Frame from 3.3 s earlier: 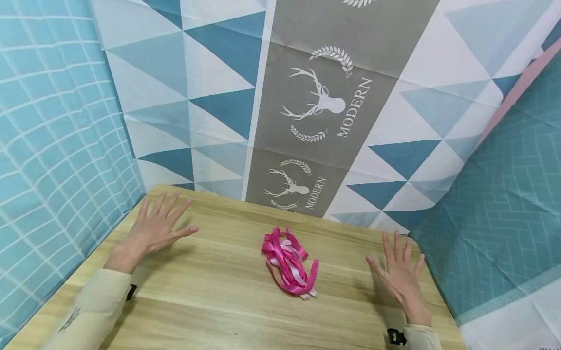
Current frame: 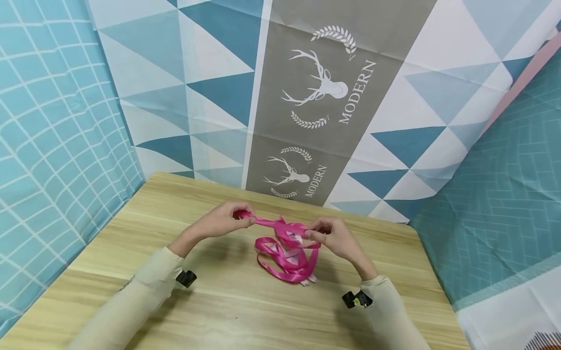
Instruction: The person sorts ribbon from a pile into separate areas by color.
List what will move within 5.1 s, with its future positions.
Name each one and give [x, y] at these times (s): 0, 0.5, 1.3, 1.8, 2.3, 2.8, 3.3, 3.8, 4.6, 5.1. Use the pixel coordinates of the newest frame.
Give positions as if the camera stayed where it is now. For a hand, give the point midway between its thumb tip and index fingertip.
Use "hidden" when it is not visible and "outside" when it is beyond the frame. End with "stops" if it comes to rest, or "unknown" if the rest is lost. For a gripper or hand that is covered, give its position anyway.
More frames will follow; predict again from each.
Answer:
hot pink satin ribbon: [279, 227] [287, 218] [281, 206] [283, 200] [284, 193] [286, 190] [287, 195] [285, 200] stops
left hand: [249, 223] [227, 209] [193, 191] [175, 178] [169, 170] [172, 165] [186, 173] [191, 181] [184, 176] [197, 170]
right hand: [301, 236] [329, 230] [362, 223] [378, 222] [391, 217] [393, 212] [380, 213] [370, 219] [372, 218] [373, 209]

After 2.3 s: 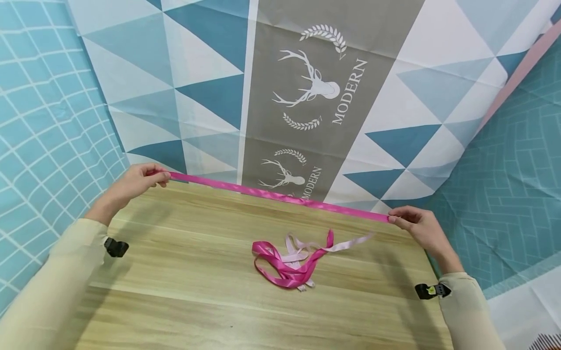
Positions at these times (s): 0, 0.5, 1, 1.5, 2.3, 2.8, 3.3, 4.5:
left hand: [160, 176] [164, 170] [179, 179] [184, 186] [177, 181] [189, 175] [244, 225] [267, 249]
right hand: [387, 218] [390, 213] [378, 214] [368, 220] [369, 219] [369, 210] [330, 235] [287, 242]

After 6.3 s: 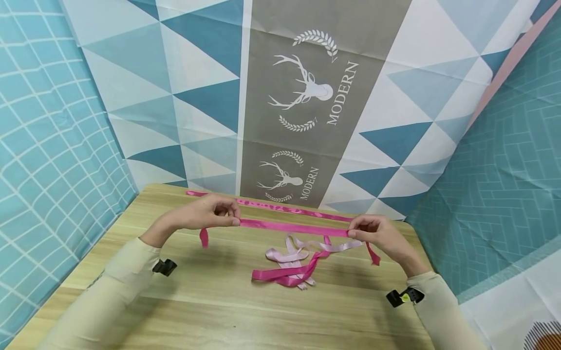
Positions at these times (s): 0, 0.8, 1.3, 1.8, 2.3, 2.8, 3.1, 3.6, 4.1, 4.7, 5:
hot pink satin ribbon: [292, 228] [291, 217] [293, 215] [291, 213] [284, 212] [282, 213] stops
left hand: [231, 225] [208, 207] [200, 206] [193, 200] [190, 199] [191, 199] [191, 200] [192, 200] [192, 199] [201, 194] [229, 222]
right hand: [346, 236] [376, 232] [386, 227] [385, 228] [372, 223] [365, 225] [364, 226] [363, 227] [365, 225] [372, 222] [368, 233]

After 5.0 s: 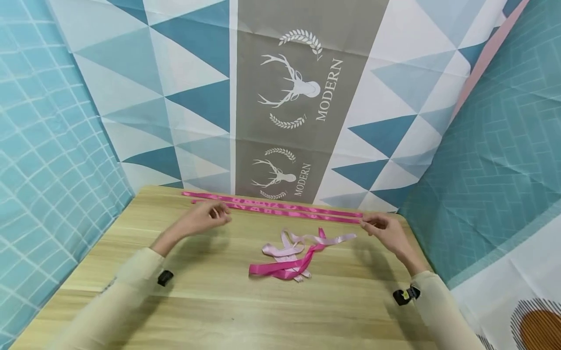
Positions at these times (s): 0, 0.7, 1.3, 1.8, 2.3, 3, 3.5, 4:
hot pink satin ribbon: [285, 272] [285, 271] [284, 263] [279, 262] [278, 256] [278, 235] [275, 228] [275, 219]
left hand: [223, 220] [253, 271] [256, 267] [268, 263] [258, 259] [234, 235] [212, 224] [187, 214]
right hand: [359, 225] [335, 246] [303, 257] [275, 265] [282, 261] [308, 242] [327, 237] [353, 232]

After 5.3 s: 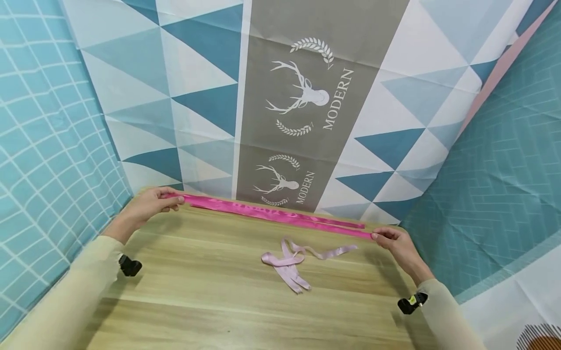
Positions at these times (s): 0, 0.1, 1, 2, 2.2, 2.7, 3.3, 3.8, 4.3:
left hand: [176, 199] [178, 199] [181, 208] [181, 209] [178, 204] [206, 207] [239, 230] [245, 240] [261, 251]
right hand: [370, 236] [367, 234] [354, 238] [356, 239] [364, 235] [358, 228] [305, 244] [293, 249] [286, 249]

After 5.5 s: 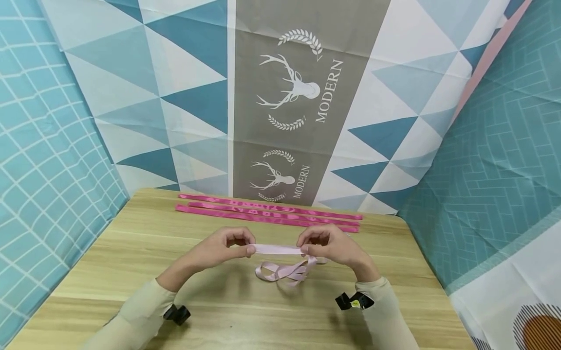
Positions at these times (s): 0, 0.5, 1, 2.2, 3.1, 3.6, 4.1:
pale pink satin ribbon: [278, 250] [261, 241] [256, 224] [240, 230] [239, 234] stops
left hand: [247, 253] [212, 239] [186, 220] [153, 215] [152, 221] [137, 212] [176, 214]
right hand: [295, 251] [301, 247] [317, 235] [313, 246] [317, 247] [325, 245] [307, 273]

